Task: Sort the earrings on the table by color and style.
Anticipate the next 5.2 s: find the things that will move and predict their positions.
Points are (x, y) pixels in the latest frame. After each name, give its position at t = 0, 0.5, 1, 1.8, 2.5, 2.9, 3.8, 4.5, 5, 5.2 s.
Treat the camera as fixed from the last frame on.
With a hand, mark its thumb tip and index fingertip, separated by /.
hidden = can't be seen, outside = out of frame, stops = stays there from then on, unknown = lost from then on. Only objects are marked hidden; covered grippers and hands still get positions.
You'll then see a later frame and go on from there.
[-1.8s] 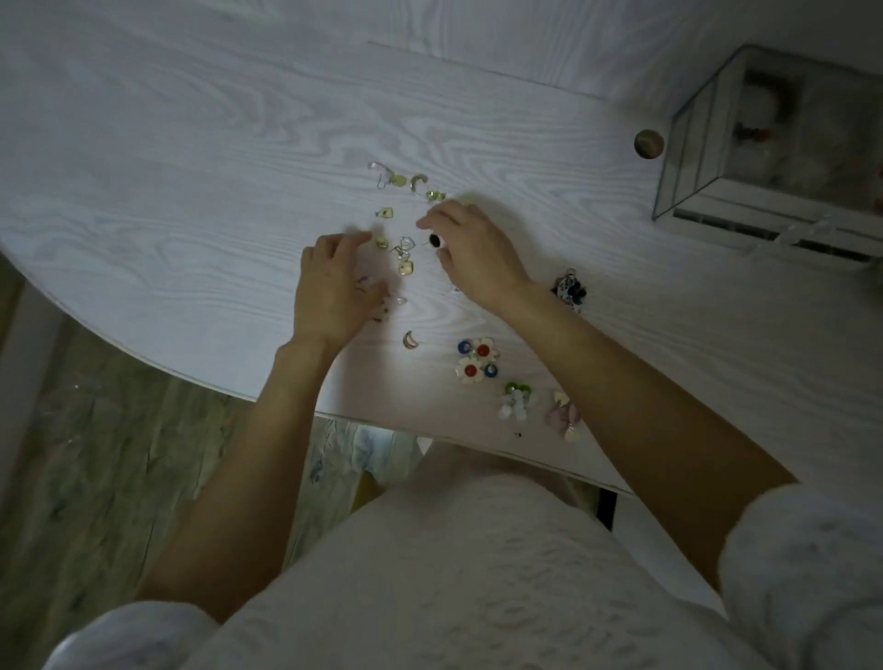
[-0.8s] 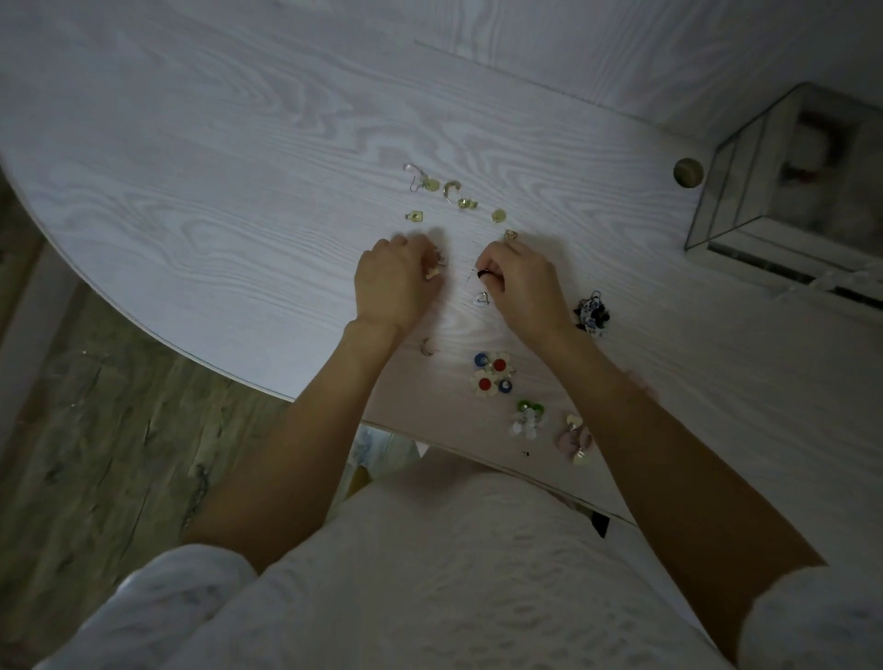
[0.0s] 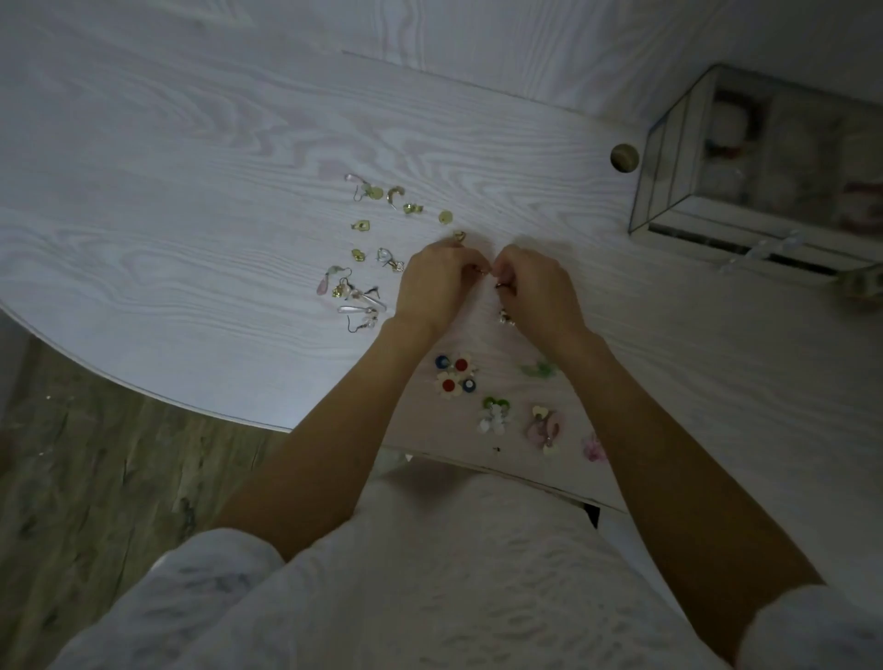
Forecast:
silver triangle stud: (384, 256) (384, 256) (384, 256) hidden hidden (444, 302) hidden hidden hidden hidden
long silver hook earring: (370, 297) (370, 297) (370, 297) (370, 297) (370, 297) (370, 297) (370, 297) (365, 317) (371, 315) (352, 339)
long silver hook earring: (357, 314) (357, 314) (357, 314) (357, 314) (357, 314) (357, 314) (357, 314) (359, 327) (361, 343) (332, 363)
left hand: (475, 268)/(485, 266) (479, 281)/(482, 272) (352, 290)/(359, 273) (366, 277)/(373, 268) (420, 304)/(431, 298) (443, 299)/(447, 291) (359, 328)/(350, 310) (352, 333)/(343, 302) (344, 343)/(346, 337) (321, 373)/(316, 369)
right hand: (510, 283)/(498, 276) (507, 289)/(495, 275) (445, 285)/(437, 272) (455, 261)/(429, 253) (456, 302)/(446, 292) (459, 305)/(454, 297) (385, 315)/(360, 297) (374, 319)/(376, 307) (381, 307)/(379, 302) (361, 329)/(362, 325)

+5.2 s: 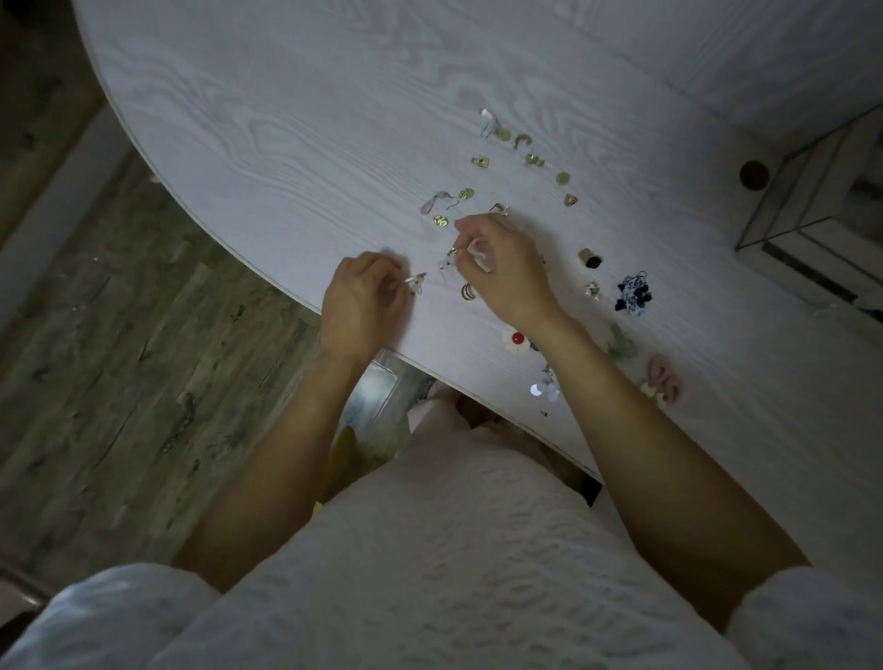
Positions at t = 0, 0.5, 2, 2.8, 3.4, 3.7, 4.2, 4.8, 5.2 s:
long silver hook earring: (451, 258) (476, 335) stops
long silver hook earring: (414, 282) (457, 337) (468, 341) stops
gold crescent earring: (468, 292) (468, 292) (506, 248) (509, 241) (493, 247) stops
gold crescent earring: (521, 139) (521, 139) (521, 139) (486, 248) stops
small gold and crystal earring: (498, 209) (498, 209) (498, 209) (498, 209) (498, 209) (498, 209) (519, 213) (526, 218) (517, 223)
left hand: (400, 287)/(397, 282) (446, 346)/(448, 313) (484, 157)/(496, 134) (490, 255)/(487, 239) (460, 242)/(464, 232) (453, 221)/(456, 203) (464, 212)/(464, 221) (467, 211)/(472, 190) (437, 217)/(425, 191)
right hand: (459, 253)/(460, 250) (482, 328)/(485, 323) (507, 247)/(503, 237) (513, 251)/(503, 222) (531, 244)/(518, 216) (527, 211)/(511, 193) (512, 218)/(514, 207) (531, 225)/(523, 207) (517, 224)/(511, 215)

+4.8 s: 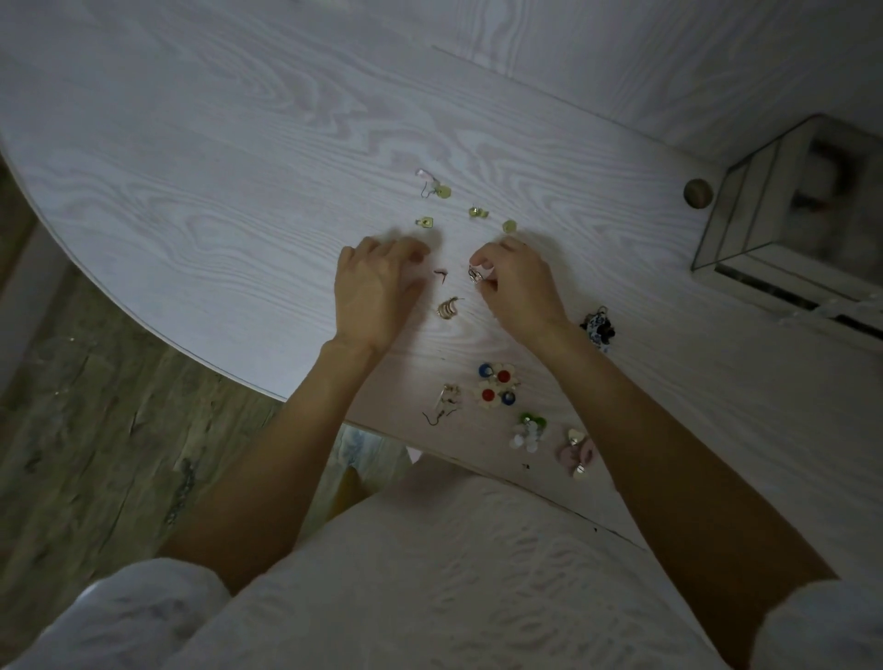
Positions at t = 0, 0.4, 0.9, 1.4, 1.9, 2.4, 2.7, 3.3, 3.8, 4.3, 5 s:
small gold and crystal earring: (479, 272) (470, 279) hidden hidden hidden hidden (448, 270) (470, 261) (538, 259) (609, 280) hidden
small gold and crystal earring: (425, 222) (425, 222) (425, 222) (425, 222) (425, 222) (425, 222) (425, 222) (428, 223) (523, 250) (593, 279) hidden
left hand: (419, 277)/(420, 255) (389, 287)/(374, 262) (388, 303)/(384, 269) (490, 287)/(475, 272) (467, 273)/(469, 270) (445, 270)/(442, 265) (383, 265)/(380, 251) (425, 228)/(424, 223) (516, 254)/(513, 248) (577, 284)/(587, 258) (533, 248)/(544, 246)
right hand: (485, 278)/(475, 260) (471, 280)/(464, 270) (484, 280)/(478, 273) (544, 237)/(536, 223) (526, 245)/(505, 230) (478, 201)/(459, 190) (488, 244)/(474, 230) (470, 261)/(465, 248) (543, 260)/(536, 247) (605, 294)/(611, 270) (587, 268)/(576, 254)

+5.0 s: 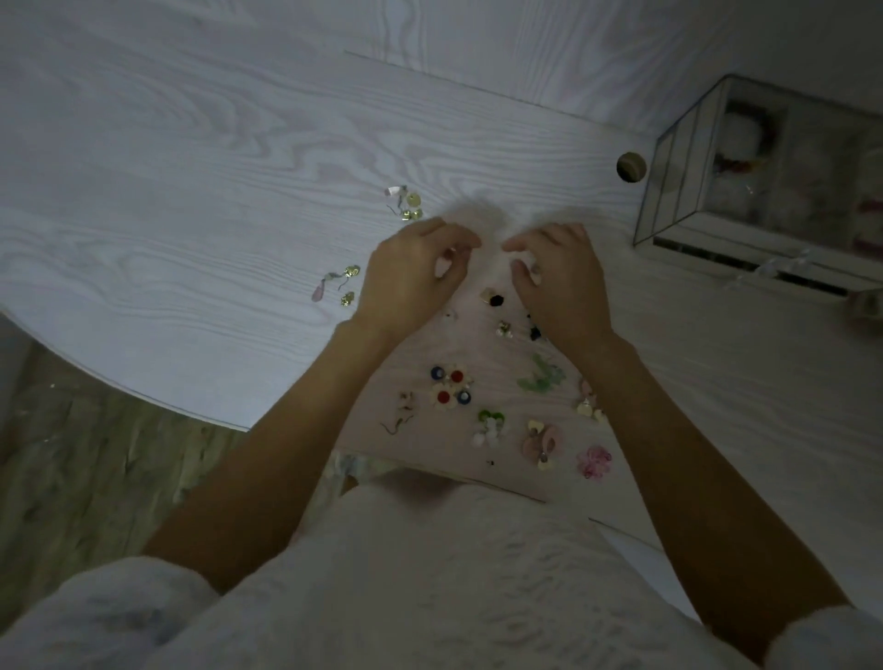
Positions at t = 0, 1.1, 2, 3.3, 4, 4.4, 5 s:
yellow-green disc earring: hidden (457, 228) (597, 297) hidden hidden hidden (580, 335)
yellow-green disc earring: (413, 199) hidden (574, 282) hidden hidden hidden (578, 348)
pair of green-gold square studs: (411, 214) (411, 214) (411, 214) hidden (411, 235) (415, 244) (380, 338)
left hand: (461, 247)/(473, 243) (421, 197)/(419, 196) (579, 282)/(576, 276) (416, 244)/(415, 224) (403, 237)/(408, 230) (396, 247)/(406, 240) (355, 355)/(357, 341)
right hand: (522, 259)/(510, 246) (458, 217)/(458, 215) (597, 297)/(599, 293) (518, 259)/(501, 243) (419, 244)/(415, 217) (417, 245)/(412, 229) (387, 336)/(377, 330)

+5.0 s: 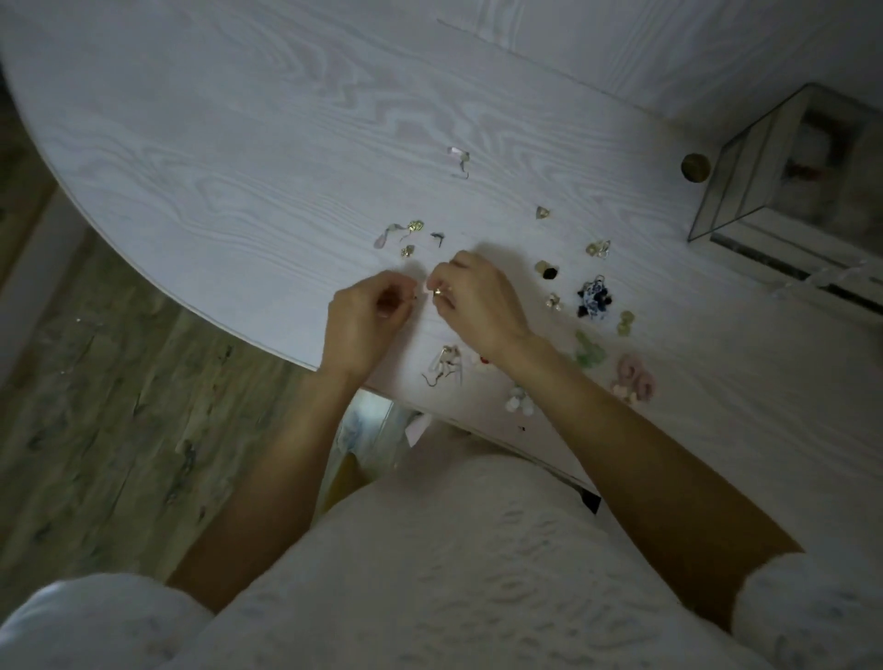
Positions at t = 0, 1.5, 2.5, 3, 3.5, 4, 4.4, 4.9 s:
pair of green-gold square studs: (433, 292) (415, 329) stops
pink teardrop hook earring: (384, 238) hidden (361, 229) (354, 310) (361, 325) stops
pink teardrop hook earring: (458, 155) (458, 155) (404, 166) (371, 297) (375, 324) stops
gold triangle stud: (439, 239) (439, 239) (439, 239) (439, 239) (439, 239) (439, 239) (452, 228) (466, 228)
small gold oval stud: (415, 225) (418, 226) (439, 232) stops
left hand: (409, 302)/(412, 290) (408, 262)/(396, 244) (358, 247)/(364, 238) (355, 311)/(344, 283) (359, 333)/(360, 304) (381, 291)/(383, 263) (411, 244)/(412, 237) (394, 264)/(403, 225)
right hand: (441, 290)/(432, 283) (427, 228)/(415, 201) (421, 174)/(399, 163) (397, 300)/(365, 263) (387, 330)/(368, 316) (479, 274)/(465, 256) (452, 233)/(444, 213) (470, 237)/(460, 216)

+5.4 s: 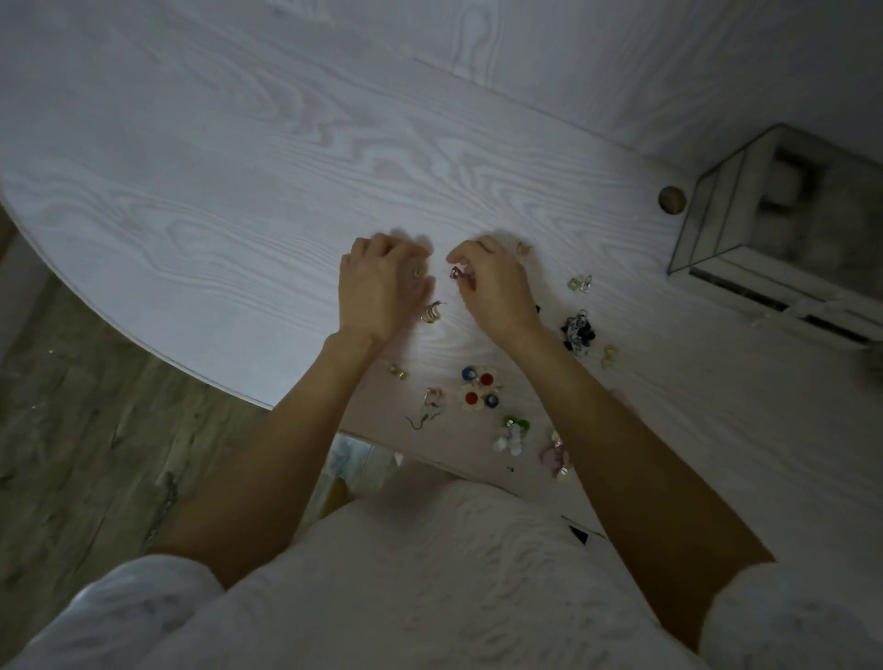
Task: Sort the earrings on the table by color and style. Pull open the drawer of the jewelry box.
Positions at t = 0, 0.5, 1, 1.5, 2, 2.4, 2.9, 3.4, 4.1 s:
gold triangle stud: (458, 271) (527, 248) (533, 258) stops
gold triangle stud: (523, 249) (491, 255) (522, 254) (525, 252) stops
small gold oval stud: (420, 271) (420, 271) (420, 271) (420, 271) (420, 271) (420, 271) (444, 272) (462, 276) hidden
small gold oval stud: (395, 285) (395, 285) (395, 285) (395, 285) (395, 285) (399, 283) (436, 267) (454, 278) hidden
left hand: (430, 278)/(420, 254) (484, 234)/(481, 239) (513, 254)/(516, 248) (398, 270)/(413, 253) (401, 296)/(404, 273) (396, 291)/(392, 281) (422, 267)/(429, 247) (448, 280)/(459, 270) (486, 282)/(491, 270)
right hand: (467, 273)/(451, 258) (541, 251)/(526, 249) (541, 257)/(532, 253) (517, 278)/(506, 258) (436, 317)/(413, 307) (425, 275)/(415, 257) (456, 273)/(449, 248) (470, 278)/(460, 268) (553, 312)/(544, 291)

